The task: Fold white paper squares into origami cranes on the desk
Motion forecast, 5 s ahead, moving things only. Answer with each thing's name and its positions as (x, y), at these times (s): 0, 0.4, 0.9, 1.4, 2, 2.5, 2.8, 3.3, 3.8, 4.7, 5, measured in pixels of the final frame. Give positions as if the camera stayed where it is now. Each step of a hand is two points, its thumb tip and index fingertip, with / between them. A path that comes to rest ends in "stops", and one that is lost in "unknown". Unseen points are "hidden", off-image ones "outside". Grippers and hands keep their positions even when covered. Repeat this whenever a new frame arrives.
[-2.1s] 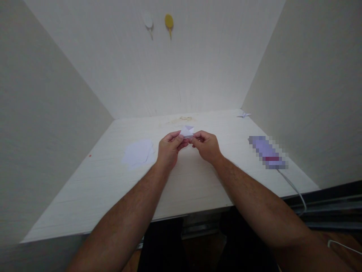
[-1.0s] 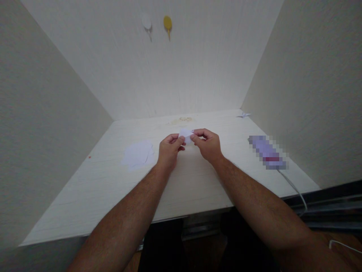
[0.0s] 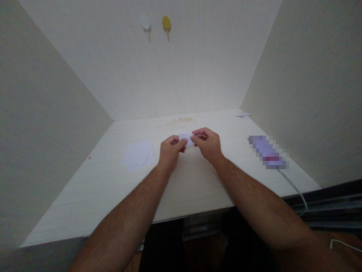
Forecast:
partly folded white origami paper: (187, 140) (188, 141) (187, 142) (186, 141) (190, 141) (190, 140) (190, 141) (189, 143) (188, 147) (187, 148) (192, 148)
left hand: (187, 139)/(184, 142) (188, 140)/(186, 142) (188, 141)/(186, 145) (189, 141)/(187, 145) (188, 140)/(186, 144) (187, 141)/(186, 144) (186, 141)/(185, 144) (187, 141)/(184, 145) (187, 142)/(184, 142) (185, 141)/(182, 142) (192, 149)/(190, 146)
right hand: (191, 137)/(193, 134) (192, 135)/(194, 136) (192, 138)/(193, 138) (190, 138)/(192, 138) (192, 137)/(193, 140) (193, 136)/(195, 138) (193, 137)/(194, 140) (192, 141)/(194, 143) (190, 143)/(193, 146) (190, 144)/(193, 147) (192, 144)/(194, 144)

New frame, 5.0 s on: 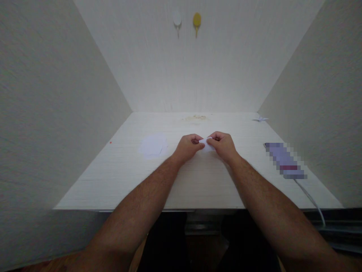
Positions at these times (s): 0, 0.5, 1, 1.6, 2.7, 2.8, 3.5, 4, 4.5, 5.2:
partly folded white origami paper: (206, 144) (203, 137) (202, 136) (202, 140) (201, 141) (202, 141) (202, 138) stops
left hand: (206, 146)/(204, 143) (204, 139)/(198, 142) (204, 137)/(198, 140) (205, 139)/(200, 140) (207, 139)/(201, 143) (206, 140)/(201, 142) (208, 144)/(205, 142) (204, 134)/(204, 142) (205, 141)/(201, 133) (203, 142)/(201, 130)
right hand: (207, 140)/(208, 142) (201, 143)/(206, 142) (203, 140)/(207, 144) (204, 139)/(208, 142) (204, 139)/(207, 140) (205, 138)/(208, 141) (207, 136)/(209, 138) (209, 134)/(211, 137) (207, 135)/(210, 138) (206, 137)/(207, 130)

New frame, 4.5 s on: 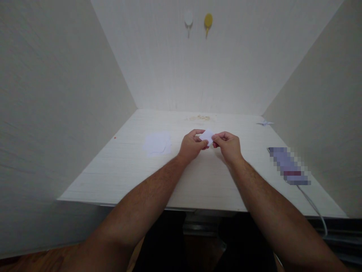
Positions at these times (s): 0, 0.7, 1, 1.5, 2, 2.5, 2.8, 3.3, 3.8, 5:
right hand: (212, 136)/(214, 139) (211, 138)/(212, 131) stops

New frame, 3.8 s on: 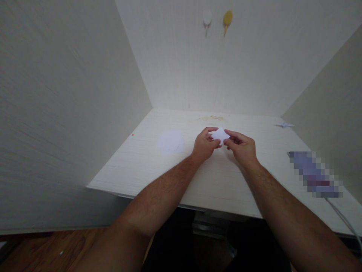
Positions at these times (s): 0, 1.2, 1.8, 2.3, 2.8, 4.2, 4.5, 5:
right hand: (224, 140)/(224, 130) (226, 140)/(224, 131) (226, 140)/(224, 131) (226, 140)/(224, 131) (226, 140)/(224, 132) (227, 141)/(231, 138) (227, 142)/(230, 141) (231, 139)/(233, 140)

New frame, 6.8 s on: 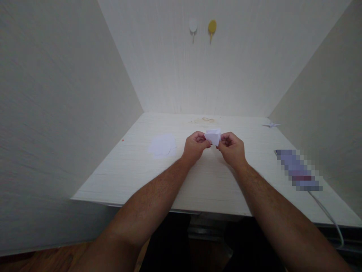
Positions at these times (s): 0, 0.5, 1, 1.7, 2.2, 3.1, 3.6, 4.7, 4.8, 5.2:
partly folded white origami paper: (213, 138) (213, 137) (213, 138) (211, 140) (212, 142) (212, 145) (212, 145) (208, 146) stops
right hand: (217, 142)/(219, 140) (216, 142)/(218, 140) (215, 141)/(219, 134) (215, 142)/(218, 134) (216, 141)/(216, 139) (216, 141)/(216, 142) (215, 141)/(216, 142) (213, 145)/(209, 146) stops

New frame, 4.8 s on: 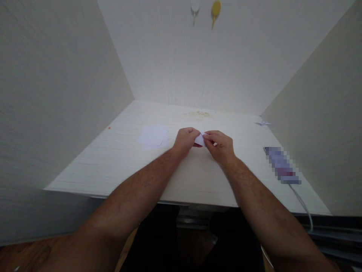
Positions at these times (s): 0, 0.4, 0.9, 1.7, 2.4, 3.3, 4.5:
partly folded white origami paper: (201, 139) (201, 138) (200, 138) (203, 137) (205, 136) (202, 138) (206, 144)
left hand: (201, 134)/(200, 136) (201, 133)/(200, 135) (200, 133)/(200, 134) (203, 133)/(203, 125) (206, 136)/(205, 132) (199, 124)/(197, 130) (206, 142)/(202, 144)
right hand: (207, 140)/(202, 139) (206, 140)/(203, 140) (205, 141)/(201, 140) (207, 135)/(210, 141) stops

